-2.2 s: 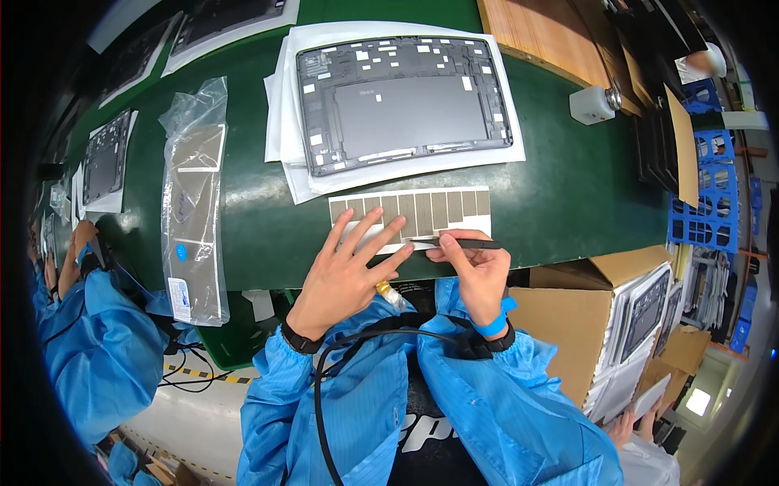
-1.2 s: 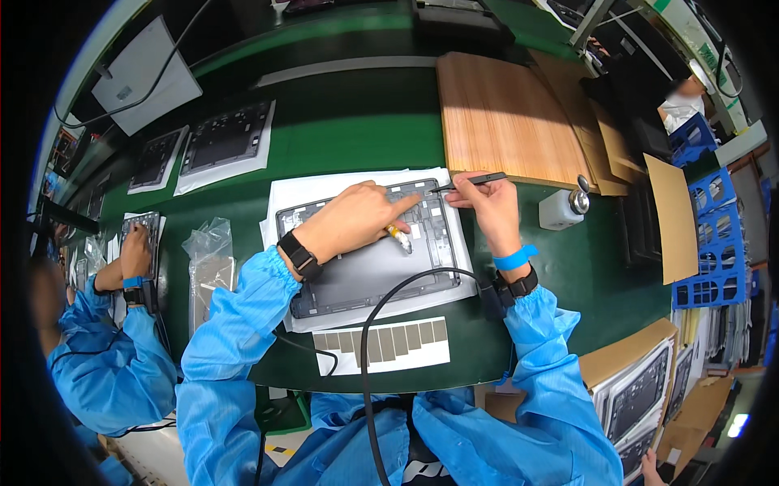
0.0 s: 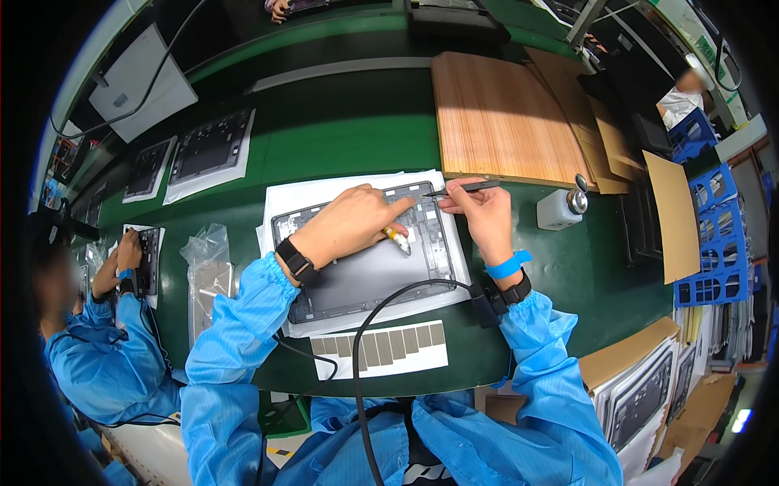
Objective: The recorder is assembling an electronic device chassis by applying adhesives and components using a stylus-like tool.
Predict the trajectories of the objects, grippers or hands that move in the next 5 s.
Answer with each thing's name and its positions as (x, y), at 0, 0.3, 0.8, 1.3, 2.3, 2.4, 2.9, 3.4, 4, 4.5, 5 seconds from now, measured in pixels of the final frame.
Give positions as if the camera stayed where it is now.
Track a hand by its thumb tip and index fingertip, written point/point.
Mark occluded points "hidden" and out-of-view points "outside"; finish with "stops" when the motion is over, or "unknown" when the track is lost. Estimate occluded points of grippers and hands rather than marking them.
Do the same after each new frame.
black tweezers: (466, 187) (466, 187) (523, 169) (477, 209) (509, 212) (514, 213) (514, 214) hidden hidden hidden (452, 242)
yellow swab tool with white tip: (397, 238) (401, 236) (413, 238) (260, 282) (307, 318) (303, 317) (306, 308) (313, 298) (263, 320) (308, 320) (273, 259)
gray tablet chassis with white liner: (368, 261) (368, 261) (368, 261) (368, 261) (370, 243) (364, 260) (381, 268) (423, 260) (329, 115) (275, 127) (275, 127)
gray tablet chassis with white liner: hidden hidden hidden hidden hidden hidden hidden (333, 285) (350, 280) (350, 273) (344, 232)
left hand: (398, 230)/(406, 203) (406, 229)/(416, 197) (419, 227)/(413, 199) (264, 286)/(266, 260) (299, 310)/(264, 265) (303, 301)/(257, 256) (290, 302)/(306, 274) (297, 292)/(316, 263) (274, 318)/(270, 299) (314, 320)/(306, 316) (274, 262)/(266, 251)
right hand: (451, 186)/(448, 185) (449, 187)/(447, 187) (504, 165)/(501, 168) (447, 220)/(460, 202) (459, 202)/(457, 192) (479, 206)/(476, 191) (487, 204)/(483, 186) (552, 207)/(548, 185) (405, 99)/(410, 103) (459, 222)/(475, 229) (437, 246)/(449, 228)

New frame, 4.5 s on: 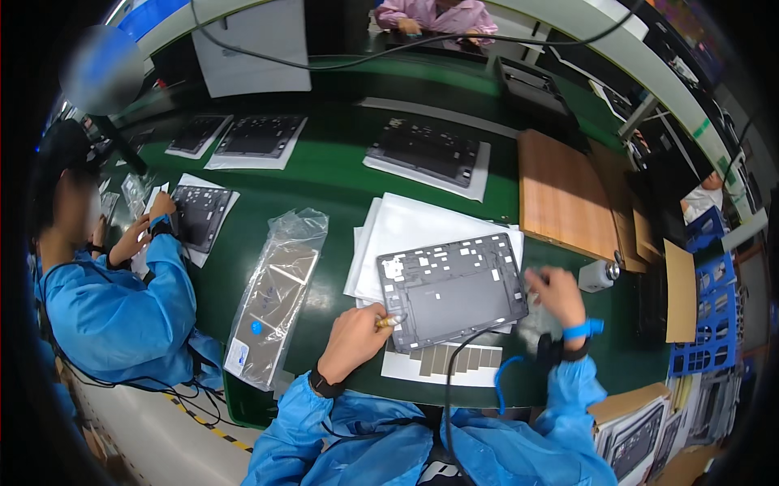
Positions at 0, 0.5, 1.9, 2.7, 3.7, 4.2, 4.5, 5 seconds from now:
black tweezers: hidden (519, 287) (635, 291) (640, 283) (451, 226) (469, 234) (475, 296) (478, 388)
yellow swab tool with white tip: (387, 322) (363, 260) (618, 280) (619, 278) (428, 232) (443, 232) (387, 361) (403, 398)
gray tablet chassis with white liner: (450, 289) (448, 256) (443, 274) stops
left hand: (394, 323)/(385, 318) (365, 263)/(358, 251) (373, 312)/(374, 286) (369, 292)/(370, 267) (407, 301)/(410, 260) (406, 302)/(403, 260) (410, 367)/(438, 359) (413, 400)/(437, 388)
right hand: (529, 273)/(536, 281) (508, 288)/(518, 276) (624, 286)/(617, 299) (627, 283)/(623, 295) (437, 230)/(449, 244) (454, 239)/(459, 254) (412, 385)/(409, 378) (464, 383)/(460, 379)

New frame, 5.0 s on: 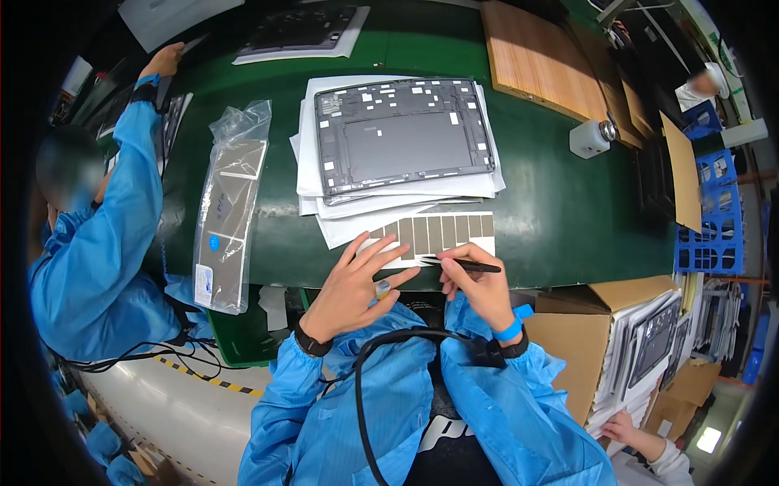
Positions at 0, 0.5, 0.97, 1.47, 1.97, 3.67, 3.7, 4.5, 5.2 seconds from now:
black tweezers: (466, 265) (468, 261) (465, 262) (460, 260) (568, 148) (542, 85) (550, 84) (478, 125) (487, 116)
yellow swab tool with white tip: (380, 290) (392, 290) (394, 292) (391, 291) (358, 253) (446, 126) (443, 127) (315, 137) (296, 70)
gray tablet chassis with white liner: (404, 134) (404, 134) (404, 134) (404, 134) (404, 134) (404, 134) (404, 134) (397, 139) (392, 105)
left hand: (392, 290)/(418, 271) (397, 290)/(419, 266) (399, 290)/(417, 266) (394, 289)/(418, 268) (386, 239)/(401, 233) (439, 118)/(458, 99) (439, 118)/(457, 98) (315, 140)/(300, 136) (325, 74)/(325, 76)
right hand: (448, 261)/(444, 256) (448, 254)/(445, 253) (445, 253)/(443, 255) (441, 254)/(440, 254) (542, 132)/(533, 140) (517, 76)/(510, 88) (531, 75)/(525, 84) (471, 121)/(482, 106) (480, 110)/(486, 100)

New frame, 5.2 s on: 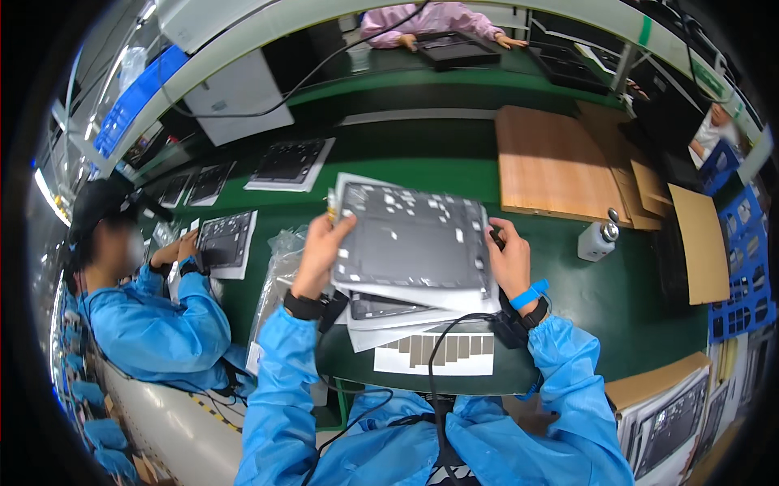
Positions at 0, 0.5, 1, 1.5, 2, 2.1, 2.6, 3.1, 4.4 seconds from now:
black tweezers: (497, 238) (493, 247) (448, 281) (422, 228) (418, 227) (412, 229) (416, 226) (445, 399) (467, 371)
yellow swab tool with white tip: (331, 209) (357, 225) (389, 245) (399, 233) (401, 237) (395, 237) (404, 232) (327, 365) (403, 405)
gray tablet chassis with white liner: (411, 237) (393, 156) (381, 159) stops
left hand: (353, 214)/(355, 213) (360, 147)/(356, 147) (393, 284)/(359, 226) (382, 306)/(382, 276) (386, 311)/(386, 280) (386, 310)/(387, 280) (384, 306)/(384, 277) (354, 358)/(381, 351) (410, 395)/(429, 376)
right hand: (489, 234)/(495, 223) (495, 241)/(496, 236) (424, 280)/(426, 266) (409, 230)/(422, 243) (405, 232)/(421, 242) (401, 234)/(417, 243) (414, 229)/(424, 233) (425, 378)/(424, 375) (452, 366)/(454, 365)

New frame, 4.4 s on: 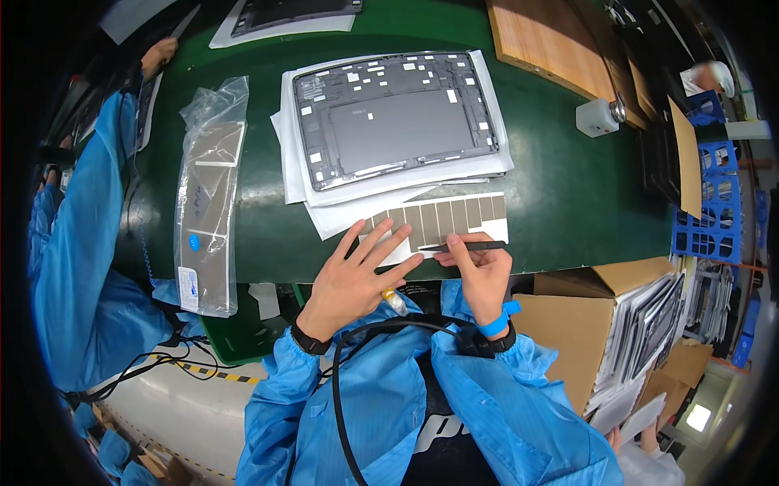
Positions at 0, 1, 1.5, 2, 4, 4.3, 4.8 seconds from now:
black tweezers: (469, 245) (501, 65) (499, 64) (496, 63) outside outside (372, 18)
yellow swab tool with white tip: (393, 300) (438, 99) (434, 102) (437, 101) (353, 197) stops
gray tablet chassis with white liner: (394, 119) (394, 119) (394, 119) (394, 119) (395, 3) (374, 4) outside
left hand: (397, 285)/(423, 256) (424, 97)/(454, 70) (422, 100)/(446, 67) (428, 101)/(453, 66) (325, 199)/(346, 155) stops
right hand: (450, 240)/(448, 239) (489, 55)/(486, 64) unknown

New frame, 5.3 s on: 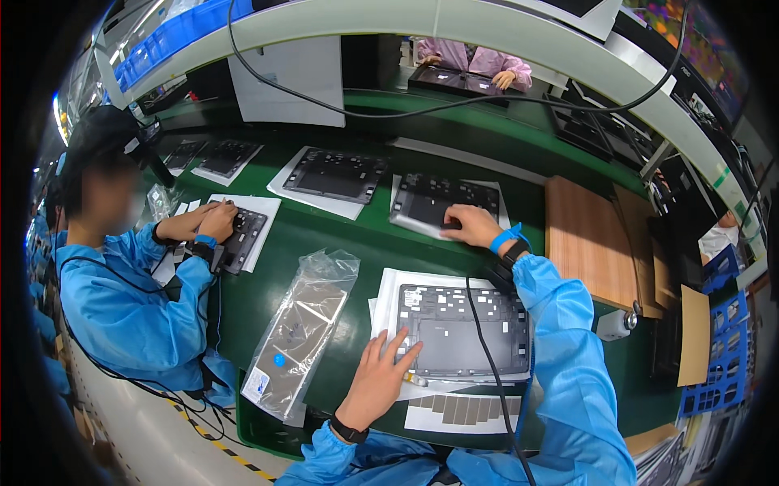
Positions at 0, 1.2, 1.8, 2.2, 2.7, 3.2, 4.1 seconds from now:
black tweezers: (452, 225) (521, 377) (515, 300) (473, 278) (469, 281) (443, 437) (524, 464)
yellow swab tool with white tip: (411, 378) (522, 361) (489, 298) (449, 287) (450, 288) (417, 418) (431, 459)
gray tablet chassis with white liner: (444, 203) (420, 195) stops
left hand: (393, 373)/(420, 345) (486, 402)/(481, 341) (429, 356)/(442, 325) (430, 358)/(444, 329) (430, 357)/(441, 329) (440, 430)/(469, 416) (447, 449)/(467, 435)
right hand: (444, 235)/(451, 223) (519, 372)/(511, 365) (504, 304)/(508, 312) (457, 285)/(465, 296) (458, 283)/(470, 294) (436, 434)/(433, 426) (544, 458)/(520, 457)

